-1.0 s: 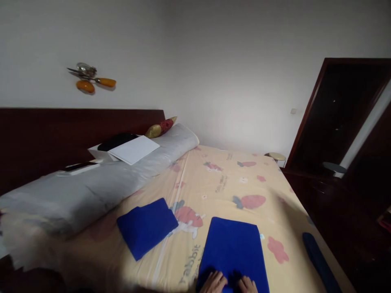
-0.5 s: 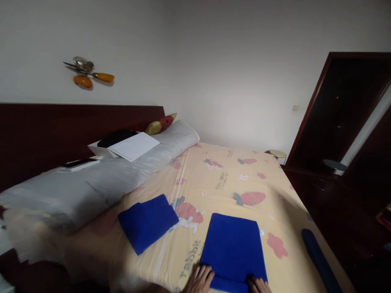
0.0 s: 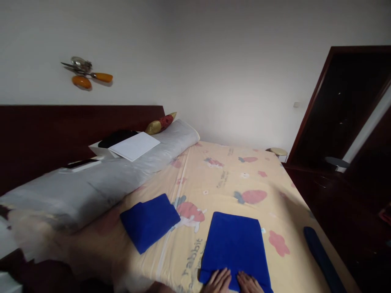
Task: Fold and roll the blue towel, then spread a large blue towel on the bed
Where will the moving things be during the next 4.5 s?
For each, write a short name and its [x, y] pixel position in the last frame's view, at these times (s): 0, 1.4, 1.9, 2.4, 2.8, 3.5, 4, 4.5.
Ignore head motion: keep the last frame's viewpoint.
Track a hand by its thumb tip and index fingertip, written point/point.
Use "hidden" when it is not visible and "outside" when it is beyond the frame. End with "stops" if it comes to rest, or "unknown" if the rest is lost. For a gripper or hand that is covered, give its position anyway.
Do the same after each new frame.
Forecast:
blue towel: [235, 251] [235, 250] [235, 250] [236, 250] [235, 243] stops
left hand: [226, 286]/[231, 276] [228, 274]/[234, 258] [214, 265]/[219, 252] [203, 288]/[214, 271] [210, 263]/[217, 254] [216, 258]/[221, 246] [230, 262]/[236, 250] [214, 258]/[222, 244]
right hand: [245, 287]/[239, 276] [235, 279]/[232, 263] [255, 273]/[250, 261] [254, 292]/[250, 283] [254, 272]/[250, 264] [248, 265]/[248, 252] [231, 267]/[229, 254] [249, 263]/[249, 251]

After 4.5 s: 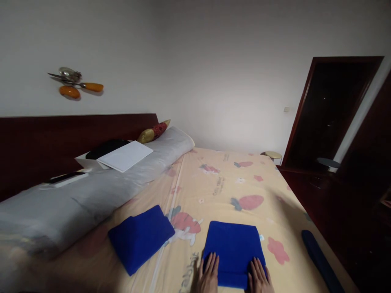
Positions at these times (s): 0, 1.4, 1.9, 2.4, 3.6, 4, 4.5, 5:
left hand: [211, 273]/[220, 257] [203, 281]/[210, 265] [203, 284]/[215, 269] [208, 281]/[214, 269] [229, 284]/[235, 270] [205, 274]/[207, 258] [225, 276]/[231, 262] [217, 275]/[227, 260]
right hand: [249, 276]/[249, 262] [251, 283]/[246, 270] [250, 284]/[244, 275] unknown

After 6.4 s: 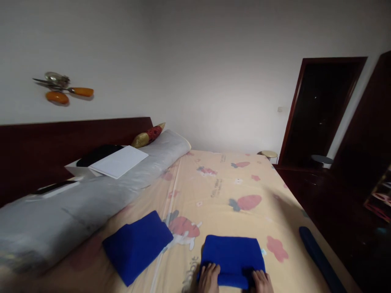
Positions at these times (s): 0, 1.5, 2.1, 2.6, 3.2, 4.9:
blue towel: [232, 261] [233, 261] [232, 267] [233, 267] [232, 273] [232, 272]
left hand: [209, 285]/[218, 269] [231, 278]/[236, 264] [207, 282]/[214, 267] [203, 285]/[211, 273] [225, 289]/[232, 270] [195, 292]/[207, 267]

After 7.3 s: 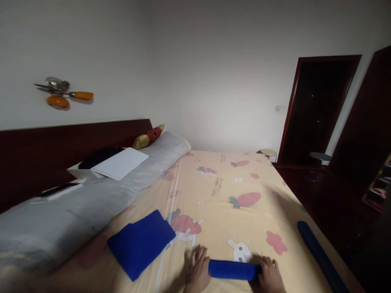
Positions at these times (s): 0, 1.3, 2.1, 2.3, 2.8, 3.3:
left hand: [208, 274]/[210, 259] [229, 276]/[233, 248] [232, 273]/[234, 249] [232, 276]/[233, 250] [216, 275]/[217, 250] [213, 276]/[215, 251]
right hand: [263, 276]/[256, 264] [233, 277]/[232, 253] [234, 278]/[231, 255] [238, 278]/[232, 255] [251, 276]/[248, 255] [251, 278]/[248, 254]

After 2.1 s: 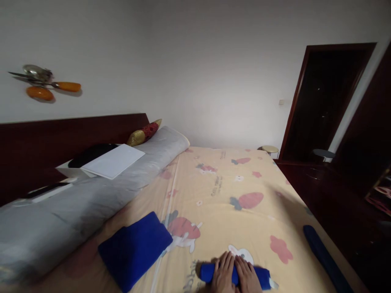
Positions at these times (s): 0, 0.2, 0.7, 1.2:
left hand: [234, 285]/[235, 256] [234, 287]/[235, 257] [217, 287]/[217, 258] [213, 287]/[215, 258]
right hand: [236, 286]/[233, 261] [240, 286]/[233, 261] [254, 286]/[251, 263] [254, 288]/[251, 262]

